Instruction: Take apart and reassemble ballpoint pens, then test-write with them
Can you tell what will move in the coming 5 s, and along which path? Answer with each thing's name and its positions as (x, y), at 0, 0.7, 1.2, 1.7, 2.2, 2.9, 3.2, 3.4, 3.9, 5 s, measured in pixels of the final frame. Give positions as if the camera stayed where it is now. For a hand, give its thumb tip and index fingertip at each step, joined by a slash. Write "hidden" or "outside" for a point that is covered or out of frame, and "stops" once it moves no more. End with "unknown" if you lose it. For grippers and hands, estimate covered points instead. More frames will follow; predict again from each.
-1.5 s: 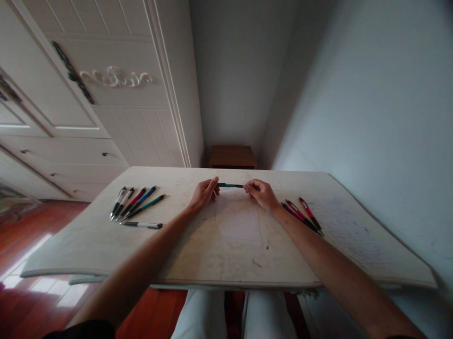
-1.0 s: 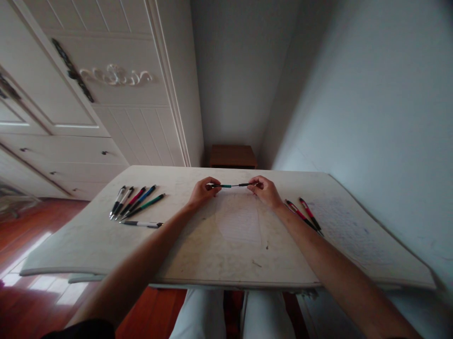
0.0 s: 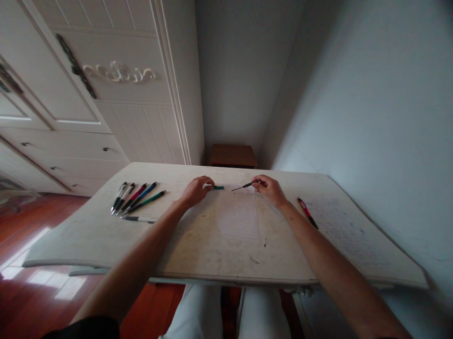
black pen grip section: (249, 185) (243, 189) (240, 189) (244, 192) (246, 184) (235, 195) stops
thin ink refill: (238, 188) (231, 192) (229, 191) (226, 190) (225, 190) hidden hidden hidden hidden hidden
left hand: (213, 187)/(215, 186) (222, 193)/(223, 194) (224, 192)/(225, 192) (219, 190)/(219, 190) (220, 190)/(220, 191) (236, 203)/(236, 193) (234, 197)/(231, 193) (233, 196)/(231, 192) (231, 195)/(230, 190) (231, 193)/(225, 203)
right hand: (252, 183)/(252, 183) (246, 189)/(247, 188) (243, 190)/(243, 189) (248, 189)/(246, 191) (250, 182)/(251, 185) (241, 189)/(241, 200) (242, 187)/(244, 203) (243, 185)/(246, 199) (239, 187)/(239, 198) (239, 195)/(238, 198)

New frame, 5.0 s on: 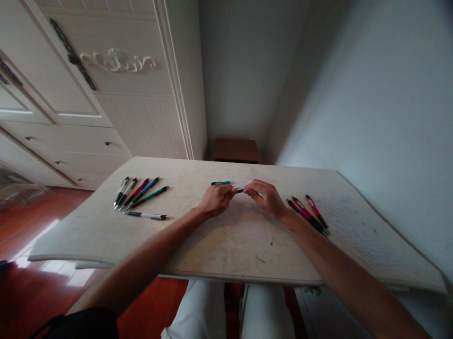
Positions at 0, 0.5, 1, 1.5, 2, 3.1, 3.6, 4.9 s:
black pen grip section: (239, 190) (238, 189) (238, 186) (239, 188) (239, 187) (238, 188) (238, 188) (226, 189)
small silver pen tip: hidden hidden hidden hidden hidden (247, 187) (246, 188) (234, 187)
left hand: (235, 190)/(230, 200) (237, 180)/(227, 195) (236, 187)/(234, 188) (234, 183)/(230, 197) (235, 182)/(231, 196) (235, 183)/(231, 197) (235, 183)/(231, 197) (223, 177)/(223, 176)
right hand: (245, 192)/(243, 195) (246, 190)/(243, 193) (246, 187)/(245, 189) (245, 189)/(244, 191) (246, 187)/(245, 178) (241, 192)/(243, 181) (243, 189)/(244, 189) (256, 179)/(251, 176)

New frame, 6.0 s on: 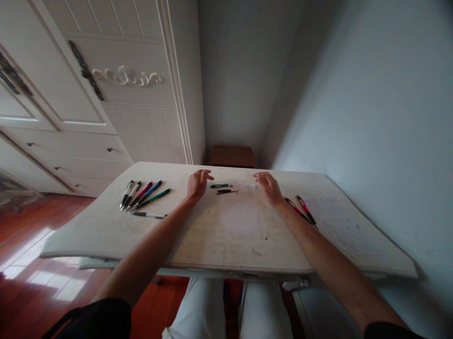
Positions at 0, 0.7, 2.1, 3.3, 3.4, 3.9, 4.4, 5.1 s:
left hand: (206, 171)/(214, 176) (226, 191)/(227, 190) (228, 187)/(229, 186) (233, 190)/(234, 189) (234, 191)/(234, 190) (218, 189)/(223, 189) (219, 188)/(224, 187) (215, 190)/(220, 186)
right hand: (259, 176)/(253, 177) (247, 184)/(244, 183) (242, 187)/(241, 189) (238, 191)/(235, 186) (237, 192)/(234, 190) (247, 185)/(244, 185) (247, 186)/(244, 185) (244, 188)/(242, 188)

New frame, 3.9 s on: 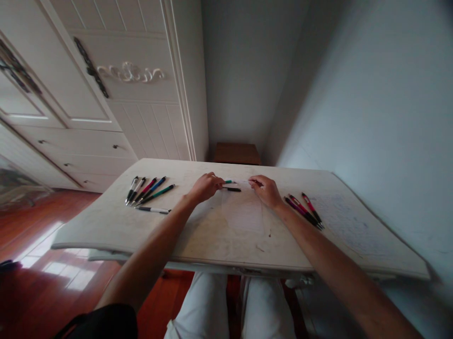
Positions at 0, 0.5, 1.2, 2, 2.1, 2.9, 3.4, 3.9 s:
thin ink refill: (224, 187) (224, 187) (230, 185) (237, 182) stops

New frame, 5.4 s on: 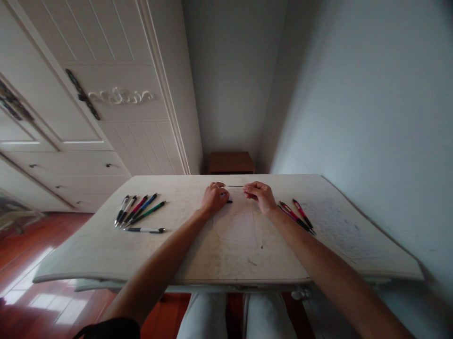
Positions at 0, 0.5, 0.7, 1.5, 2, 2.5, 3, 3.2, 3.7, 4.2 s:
left hand: (228, 193)/(229, 194) (226, 194)/(227, 195) (225, 192)/(227, 193) (226, 191)/(226, 190) (226, 191)/(226, 189) (227, 192)/(227, 190) (225, 193)/(227, 192) (225, 194)/(228, 192) (223, 191)/(226, 187) (222, 192)/(225, 182)

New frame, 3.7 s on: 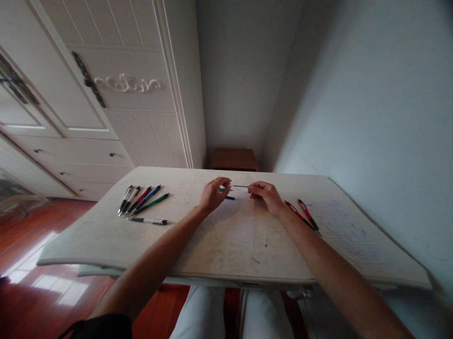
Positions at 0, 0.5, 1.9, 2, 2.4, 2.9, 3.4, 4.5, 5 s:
green pen barrel: (222, 188) (222, 188) (221, 183) (221, 183) (223, 184) (228, 187) stops
left hand: (228, 186)/(231, 183) (227, 187)/(230, 177) (221, 186)/(218, 182) (221, 186)/(219, 183) (222, 187)/(220, 184) (228, 190)/(227, 188) stops
right hand: (248, 187)/(249, 188) (251, 186)/(250, 186) (253, 184)/(254, 185) (252, 184)/(253, 186) (252, 185)/(252, 186) (248, 188)/(248, 189) (247, 190)/(247, 189) (244, 193)/(244, 186) (234, 198)/(233, 198)

